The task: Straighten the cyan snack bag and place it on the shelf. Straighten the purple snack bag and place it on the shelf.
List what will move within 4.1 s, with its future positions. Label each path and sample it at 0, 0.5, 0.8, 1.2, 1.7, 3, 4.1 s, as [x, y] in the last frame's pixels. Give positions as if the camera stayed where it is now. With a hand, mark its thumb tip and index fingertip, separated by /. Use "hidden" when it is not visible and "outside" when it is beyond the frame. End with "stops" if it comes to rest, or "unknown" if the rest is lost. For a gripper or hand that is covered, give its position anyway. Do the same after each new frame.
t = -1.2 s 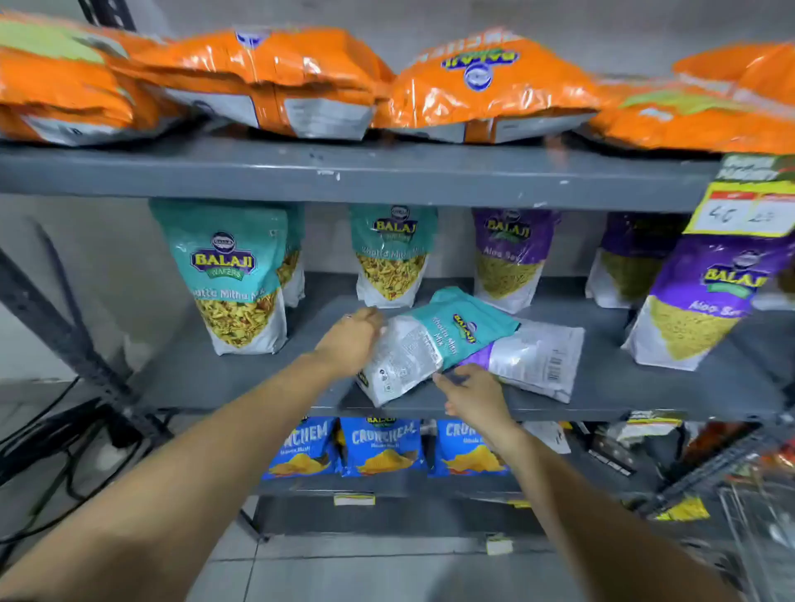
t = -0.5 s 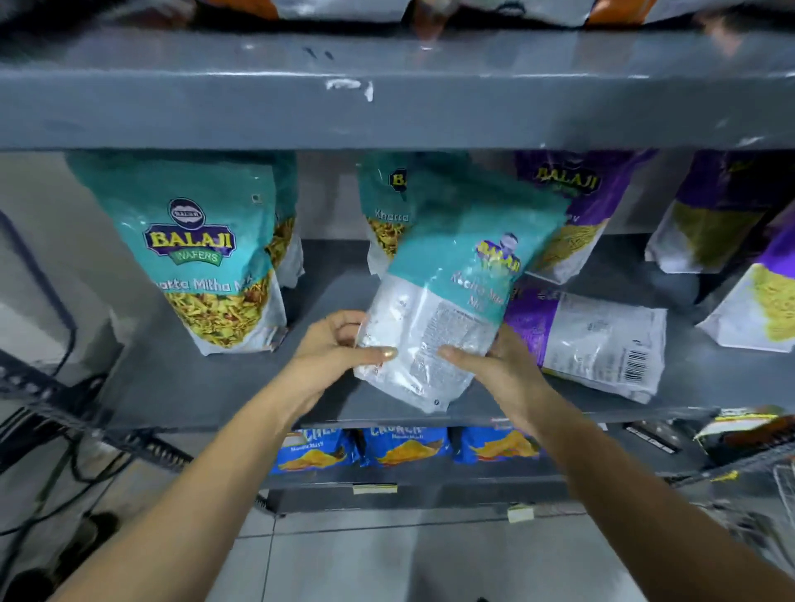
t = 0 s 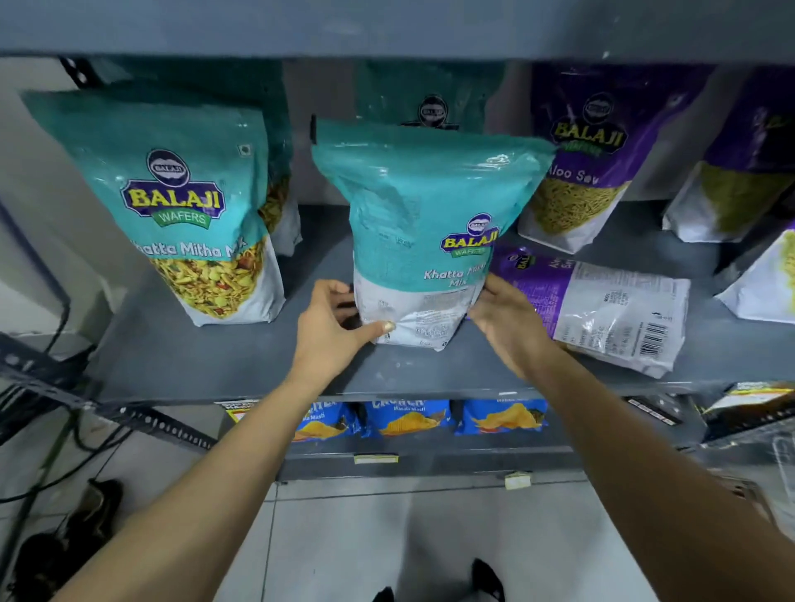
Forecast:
cyan Balaji snack bag: [425, 236] [427, 243] [421, 235] [411, 229] [410, 227] [350, 233] [350, 233]
purple Balaji Aloo Sev bag: [590, 308] [590, 308] [590, 308] [590, 308] [590, 308] [595, 270] [593, 218]
left hand: [390, 325]/[351, 297] [409, 372]/[375, 301] [412, 351]/[395, 281] [350, 299]/[376, 272] [383, 178]/[369, 157] [691, 346]/[644, 337] [631, 349]/[571, 286]
right hand: [464, 315]/[448, 280] [441, 306]/[447, 294] [429, 321]/[455, 272] [427, 319]/[434, 262] [480, 127]/[482, 116] [712, 307]/[687, 303] [628, 279]/[625, 287]

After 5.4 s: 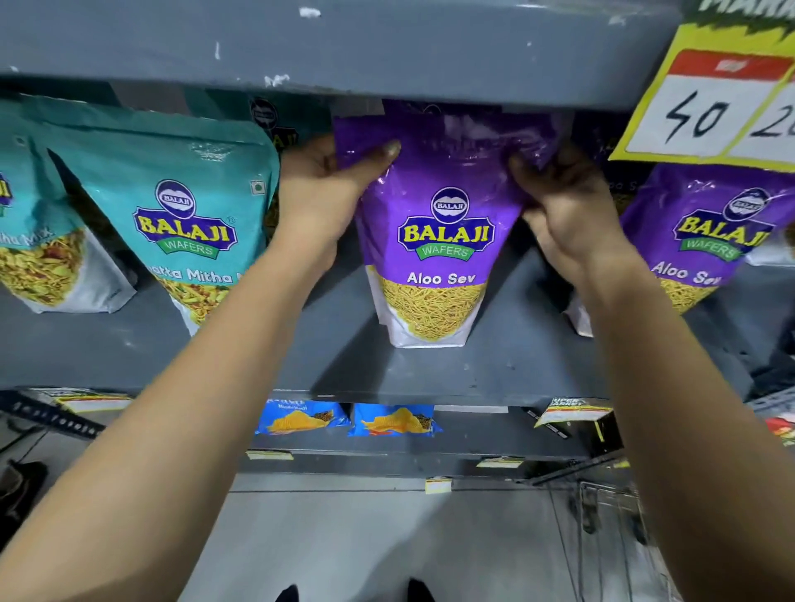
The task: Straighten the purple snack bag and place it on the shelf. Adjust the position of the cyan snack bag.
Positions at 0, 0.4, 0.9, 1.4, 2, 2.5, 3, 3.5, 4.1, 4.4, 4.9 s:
cyan Balaji snack bag: [180, 217] [180, 217] [180, 217] [180, 217] [180, 217] [180, 217] [180, 217] [180, 217] [231, 257] [229, 265] [216, 263]
purple Balaji Aloo Sev bag: [440, 230] [442, 236] [453, 268] [442, 272] stops
purple Balaji Aloo Sev bag: [696, 246] [696, 246] [696, 246] [696, 246] [675, 259] [670, 293] [683, 298] [630, 342] [630, 342] [630, 342] hidden
left hand: [392, 154]/[384, 146] [433, 327]/[402, 281] [433, 364]/[403, 314] [500, 364]/[493, 369] [634, 339]/[589, 323] [641, 376]/[592, 355] [605, 372]/[561, 346] [171, 361]/[134, 337] [196, 354]/[192, 321] [192, 362]/[190, 326] outside
right hand: [495, 166]/[507, 146] [454, 339]/[460, 293] [462, 376]/[468, 329] [610, 358]/[627, 336] [645, 355]/[666, 317] [656, 390]/[663, 340] [691, 383]/[724, 340] [254, 395]/[268, 360] [244, 357]/[275, 323] [231, 367]/[269, 334] [67, 355]/[64, 351]

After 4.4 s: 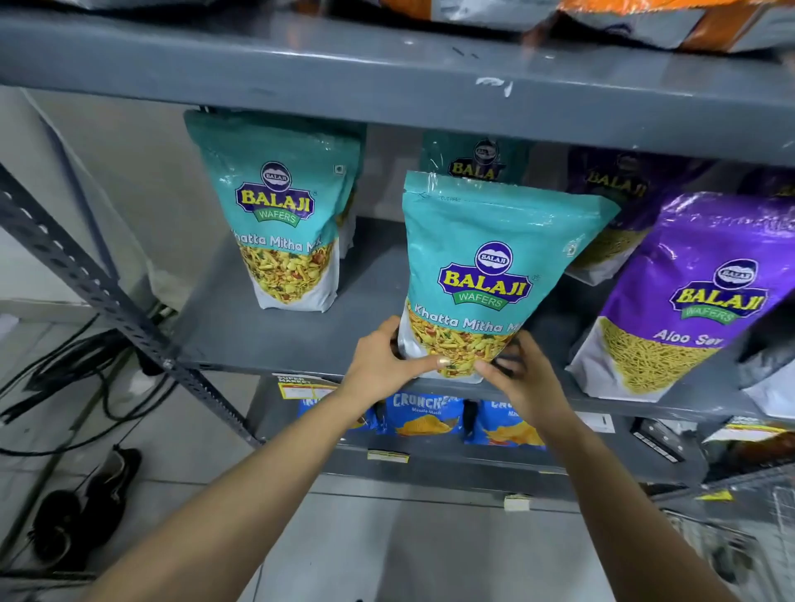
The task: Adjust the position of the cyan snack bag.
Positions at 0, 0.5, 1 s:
left hand: [443, 359]/[420, 328] [270, 304]/[236, 286] [271, 291]/[253, 275]
right hand: [474, 366]/[489, 340] [378, 345]/[375, 342] [285, 319]/[316, 283]

